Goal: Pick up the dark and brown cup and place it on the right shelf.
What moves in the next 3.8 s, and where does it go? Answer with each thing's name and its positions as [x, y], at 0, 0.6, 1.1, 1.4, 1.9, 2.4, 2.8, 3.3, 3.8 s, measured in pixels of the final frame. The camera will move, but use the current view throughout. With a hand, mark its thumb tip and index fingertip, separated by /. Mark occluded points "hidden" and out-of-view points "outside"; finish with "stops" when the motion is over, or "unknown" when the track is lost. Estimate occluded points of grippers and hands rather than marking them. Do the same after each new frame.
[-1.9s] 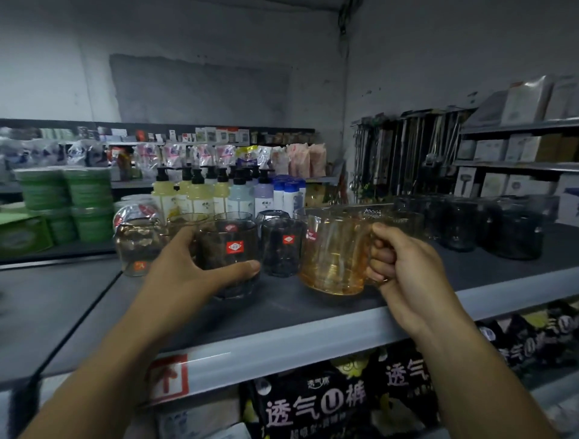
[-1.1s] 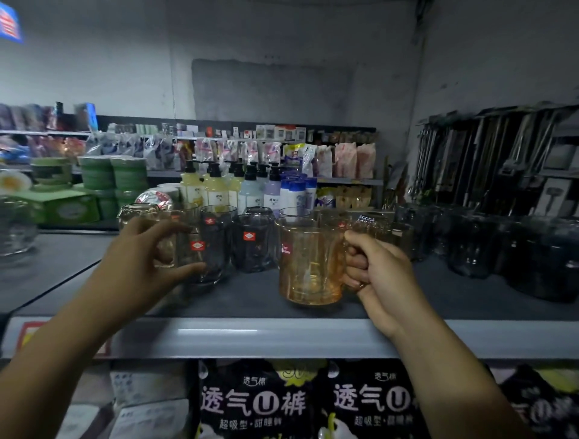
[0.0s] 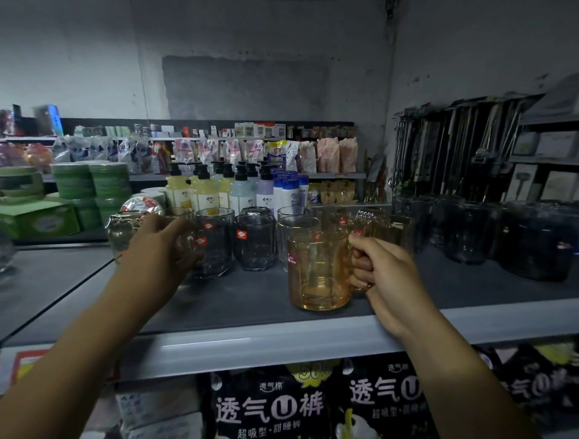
large amber mug: [320, 270] [378, 267] outside outside outside outside outside outside outside
left hand: [198, 259]/[196, 231] [387, 280]/[351, 227] outside outside outside outside outside outside outside/[576, 217]
right hand: [348, 238]/[353, 254] [412, 235]/[424, 253] outside outside outside outside outside outside outside

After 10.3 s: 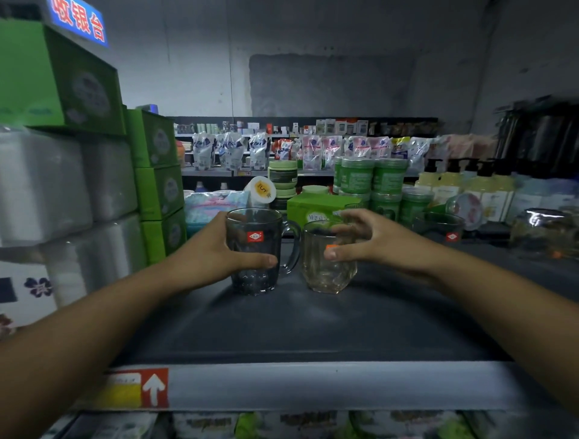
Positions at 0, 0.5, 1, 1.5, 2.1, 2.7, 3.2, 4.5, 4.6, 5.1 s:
tall dark glass mug with red diamond sticker: [254, 251] [303, 241] outside outside outside outside outside outside outside outside
faceted amber glass cup with orange sticker: [328, 258] [398, 252] outside outside outside outside outside hidden hidden hidden
left hand: [272, 265]/[261, 230] [330, 252]/[303, 212] outside/[538, 228] outside outside/[562, 235] outside/[570, 238] outside outside outside outside
right hand: [325, 263]/[333, 217] [403, 250]/[391, 223] outside outside outside outside outside outside outside outside

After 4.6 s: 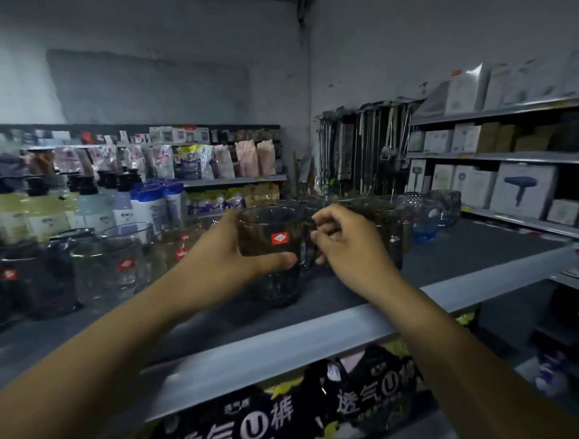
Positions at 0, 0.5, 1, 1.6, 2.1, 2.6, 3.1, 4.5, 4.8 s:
tall dark glass mug with red diamond sticker: [273, 254] [295, 262] [288, 258] [283, 244] stops
left hand: [298, 261]/[266, 221] [331, 257]/[293, 239] [312, 247]/[302, 229] [301, 230]/[291, 217] [309, 219]/[291, 214] [293, 201]/[266, 205] [291, 201]/[274, 202] [277, 212]/[279, 211] [278, 213]/[279, 213]
right hand: [315, 232]/[312, 228] [330, 205]/[326, 198] [324, 213]/[319, 209] [330, 213]/[328, 215] [327, 213]/[324, 214] [305, 187]/[312, 191] [302, 198]/[308, 205] [314, 209]/[308, 207] [314, 210]/[306, 208]

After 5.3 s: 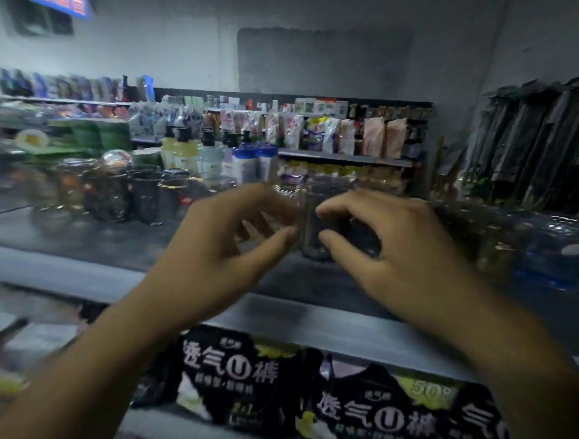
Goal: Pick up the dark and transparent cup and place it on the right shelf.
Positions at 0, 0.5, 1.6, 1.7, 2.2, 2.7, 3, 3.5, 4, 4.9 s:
left hand: [295, 232]/[300, 219] outside outside outside outside outside outside outside outside outside
right hand: [323, 234]/[319, 220] outside outside outside outside outside outside outside outside outside

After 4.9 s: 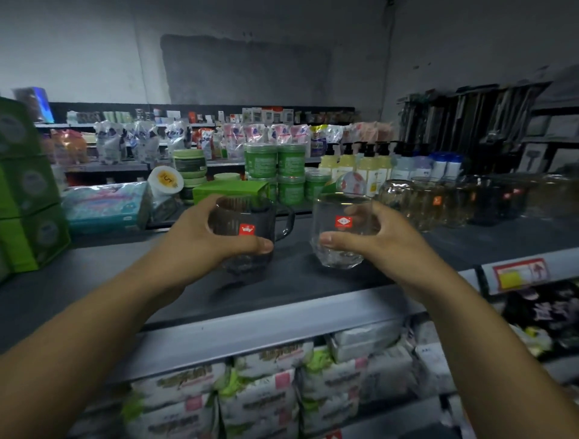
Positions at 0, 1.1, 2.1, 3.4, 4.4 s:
dark glass mug with red crown sticker: [244, 234] outside [569, 200] outside outside
clear glass cup with red diamond sticker: [342, 231] outside outside outside hidden
left hand: [273, 249]/[256, 209] outside outside/[565, 184] outside outside
right hand: [322, 239]/[341, 215] outside outside outside outside

